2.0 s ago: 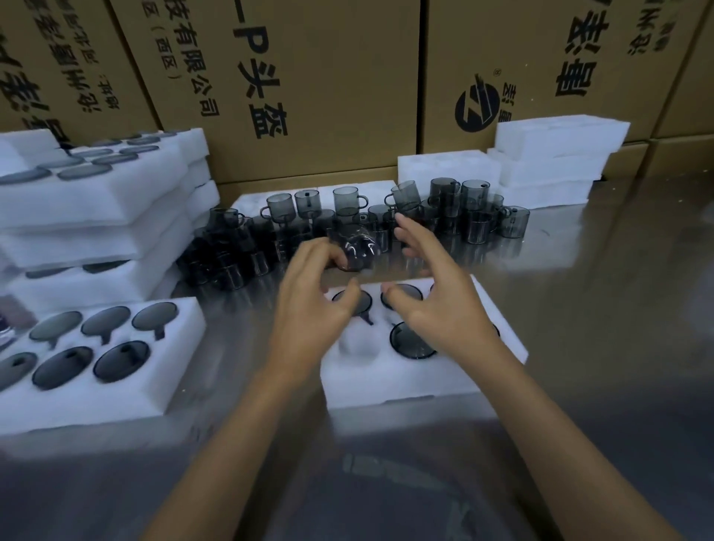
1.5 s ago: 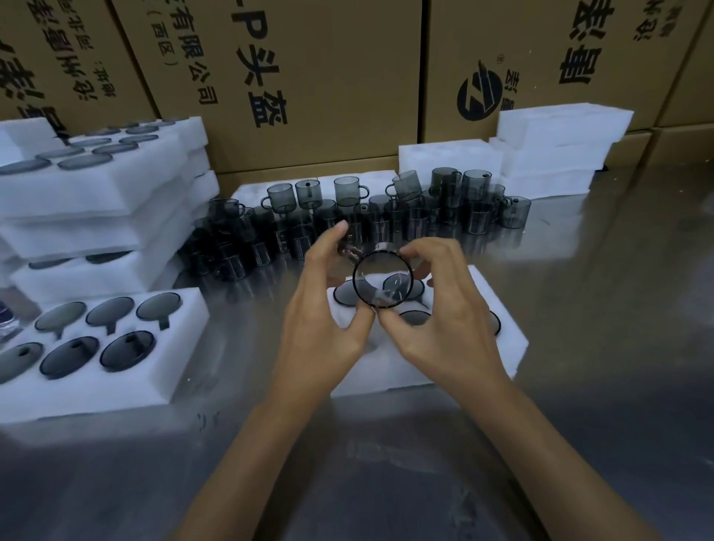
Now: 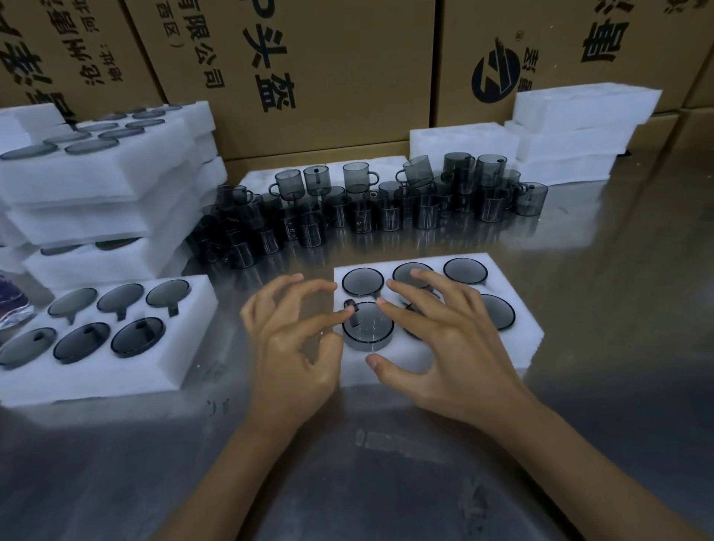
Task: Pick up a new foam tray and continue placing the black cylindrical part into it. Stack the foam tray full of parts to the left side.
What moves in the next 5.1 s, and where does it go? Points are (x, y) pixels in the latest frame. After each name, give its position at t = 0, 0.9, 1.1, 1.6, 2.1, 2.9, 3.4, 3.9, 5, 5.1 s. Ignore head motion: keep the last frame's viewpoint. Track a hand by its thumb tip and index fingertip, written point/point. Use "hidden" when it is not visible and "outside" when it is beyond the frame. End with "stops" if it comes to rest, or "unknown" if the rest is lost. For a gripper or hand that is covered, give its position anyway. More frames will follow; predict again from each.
white foam tray with six cups: (435, 317) (435, 317) (435, 317) (435, 317) (428, 308) (104, 308) (53, 308) (151, 287) stops
smoky glass cup: (367, 325) (368, 326) (367, 324) (369, 326) (369, 325) (14, 314) outside outside hidden hidden
left hand: (330, 327)/(354, 311) (335, 344)/(348, 322) (332, 342)/(346, 333) (330, 339)/(348, 327) (354, 319)/(355, 291) unknown
right hand: (370, 357)/(379, 308) (377, 358)/(375, 329) (378, 352)/(376, 330) (393, 332)/(385, 321) (506, 278)/(484, 278) (258, 244)/(256, 244) (155, 276)/(194, 265) (344, 256)/(327, 254) (568, 122)/(585, 81) (566, 129)/(569, 88)

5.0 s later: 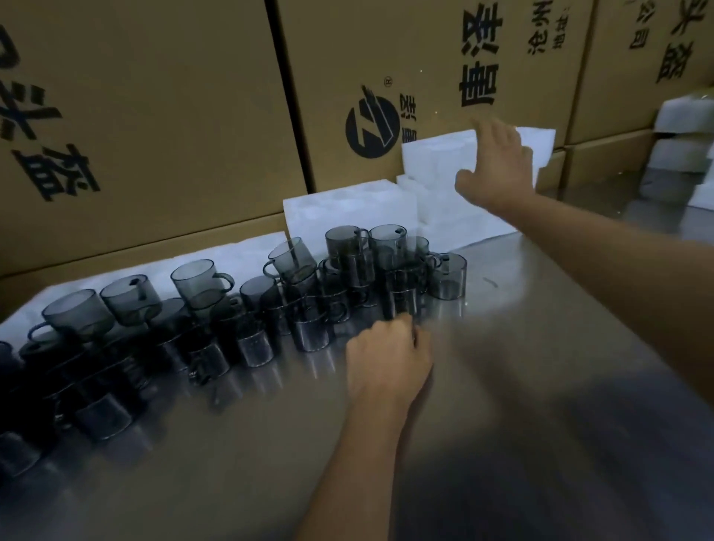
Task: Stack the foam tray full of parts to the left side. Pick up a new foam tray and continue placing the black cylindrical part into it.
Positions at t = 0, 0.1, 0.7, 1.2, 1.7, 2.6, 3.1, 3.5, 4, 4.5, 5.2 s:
white foam tray: (474, 156) (473, 157) (459, 100) hidden hidden outside hidden hidden hidden hidden hidden
smoky glass cup: hidden hidden hidden hidden hidden (307, 344) outside hidden hidden hidden outside
left hand: (412, 321)/(402, 347) (411, 320)/(401, 347) (378, 314)/(379, 348) (207, 455)/(230, 412) outside/(119, 516) outside/(168, 496) outside outside unknown
right hand: (468, 175)/(474, 125) (467, 183)/(458, 135) (433, 183)/(411, 142) outside/(336, 500) outside (299, 352)/(331, 330) outside/(140, 392) outside outside outside outside

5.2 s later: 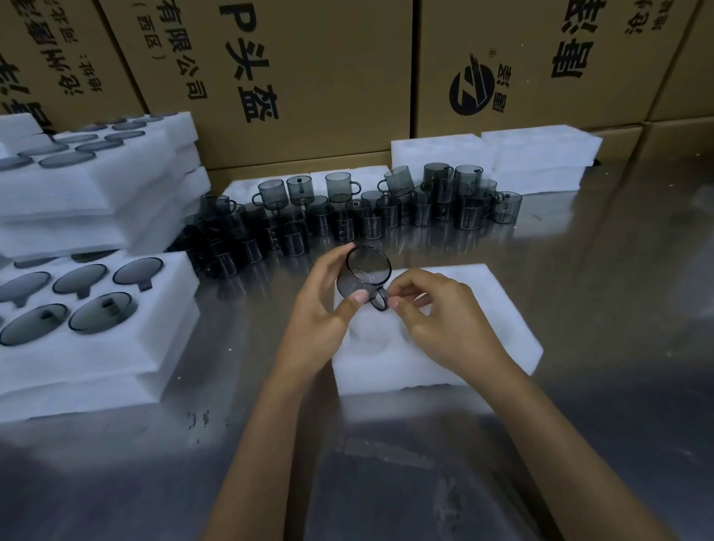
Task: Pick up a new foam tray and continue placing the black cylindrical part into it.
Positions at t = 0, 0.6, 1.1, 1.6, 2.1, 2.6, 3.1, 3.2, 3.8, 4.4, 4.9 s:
smoky glass cup: (365, 274) (360, 282) (360, 291) (368, 287) stops
smoky glass cup: hidden hidden hidden hidden (218, 265) (277, 269) (373, 242) (375, 247) (426, 260) (423, 275) (419, 286)
left hand: (365, 297)/(357, 250) (345, 276)/(353, 264) (346, 290)/(342, 263) (279, 289)/(256, 264) (253, 267)/(215, 253) (293, 274)/(264, 257) (403, 259)/(360, 218) (415, 264)/(362, 224) (410, 277)/(405, 232) (396, 288)/(399, 248) (397, 297)/(399, 272)
right hand: (392, 299)/(388, 299) (398, 302)/(369, 264) (383, 302)/(367, 282) (452, 240)/(421, 233) (443, 256)/(414, 249) (441, 257)/(417, 247) (388, 287)/(397, 230) (382, 296)/(397, 224) (411, 285)/(427, 243) (446, 288)/(419, 246) (440, 292)/(417, 269)

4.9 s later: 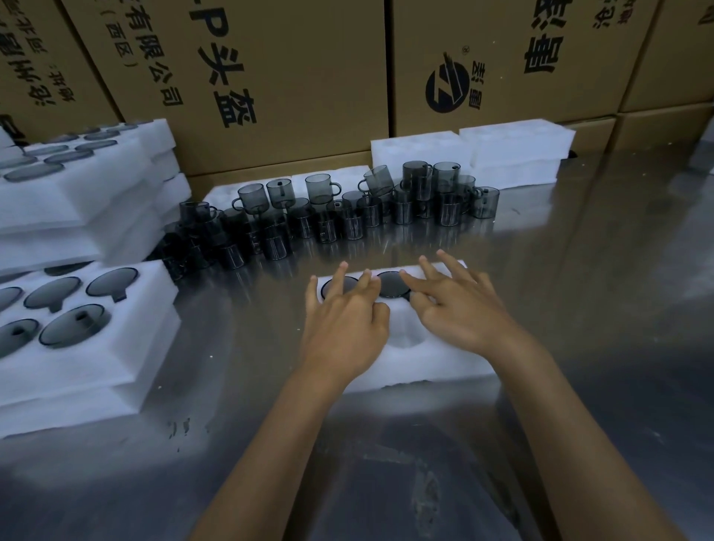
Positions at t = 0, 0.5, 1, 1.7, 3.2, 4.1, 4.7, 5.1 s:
smoky glass cup: hidden (280, 245) (280, 241) (286, 228) (426, 268) (426, 281) stops
left hand: (374, 296)/(377, 271) (296, 263)/(295, 230) (287, 262)/(273, 229) (302, 244)/(260, 206) (416, 283)/(410, 234) (417, 297)/(415, 264) (336, 215)/(338, 193) (334, 238)/(326, 222)
right hand: (416, 289)/(395, 267) (498, 242)/(485, 233) (443, 258)/(432, 255) (436, 267)/(430, 256) (446, 263)/(441, 263) (440, 279)/(432, 265) (462, 262)/(455, 260) (458, 259)/(447, 261)

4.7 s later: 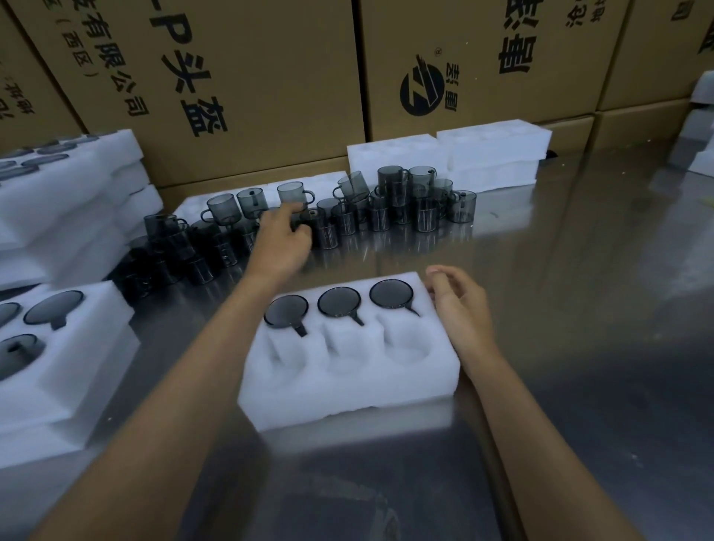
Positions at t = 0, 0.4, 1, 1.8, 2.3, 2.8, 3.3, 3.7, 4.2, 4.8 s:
smoky glass cup: (297, 238) (299, 237) (325, 239) (402, 318) (403, 328) (405, 333) stops
left hand: (300, 226)/(303, 203) (306, 248)/(299, 232) (338, 256)/(317, 213) (389, 344)/(392, 278) (397, 331)/(394, 297) (401, 338)/(398, 303) (403, 345)/(399, 309) (356, 269)/(369, 269) (289, 210)/(282, 190) (289, 204)/(282, 204)
right hand: (432, 272)/(424, 269) (428, 269)/(417, 271) (413, 284)/(415, 266) (396, 352)/(413, 306) (422, 310)/(407, 288) (425, 328)/(399, 296) (417, 337)/(395, 309) (425, 274)/(417, 270) (438, 241)/(423, 259) (433, 238)/(416, 258)

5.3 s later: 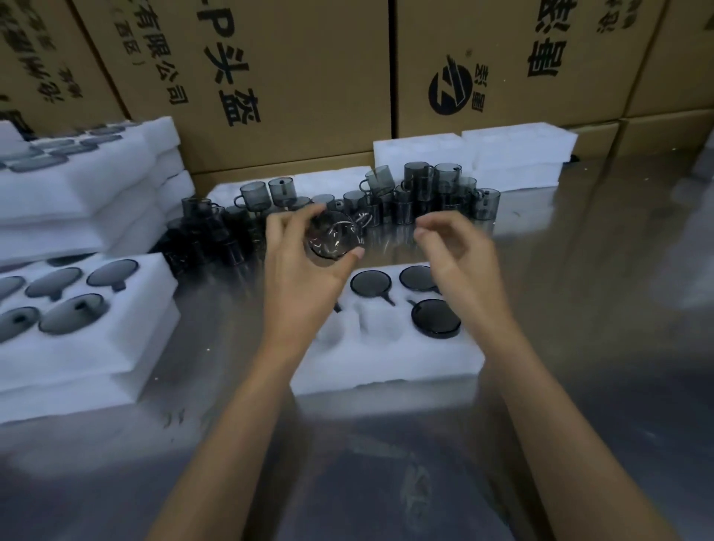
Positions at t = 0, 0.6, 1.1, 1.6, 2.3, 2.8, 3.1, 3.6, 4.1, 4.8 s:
smoky glass cup: (334, 234) (392, 280) (374, 310) (375, 317) (378, 326) stops
smoky glass cup: hidden hidden hidden hidden hidden hidden hidden (403, 177) (419, 178) (345, 249)
left hand: (362, 249)/(327, 206) (387, 315)/(380, 252) (350, 289)/(358, 281) (359, 298)/(330, 248) (363, 309)/(299, 259) (334, 280)/(299, 263) (281, 269)/(284, 265) (409, 187)/(415, 165) (415, 186)/(412, 182) (342, 268)/(342, 242)
right hand: (419, 229)/(413, 228) (399, 246)/(390, 252) (376, 275)/(372, 293) (392, 273)/(405, 271) (389, 305)/(432, 252) (389, 302)/(421, 251) (344, 244)/(355, 231) (343, 257)/(360, 283) (344, 258)/(362, 282) (340, 274)/(358, 211)

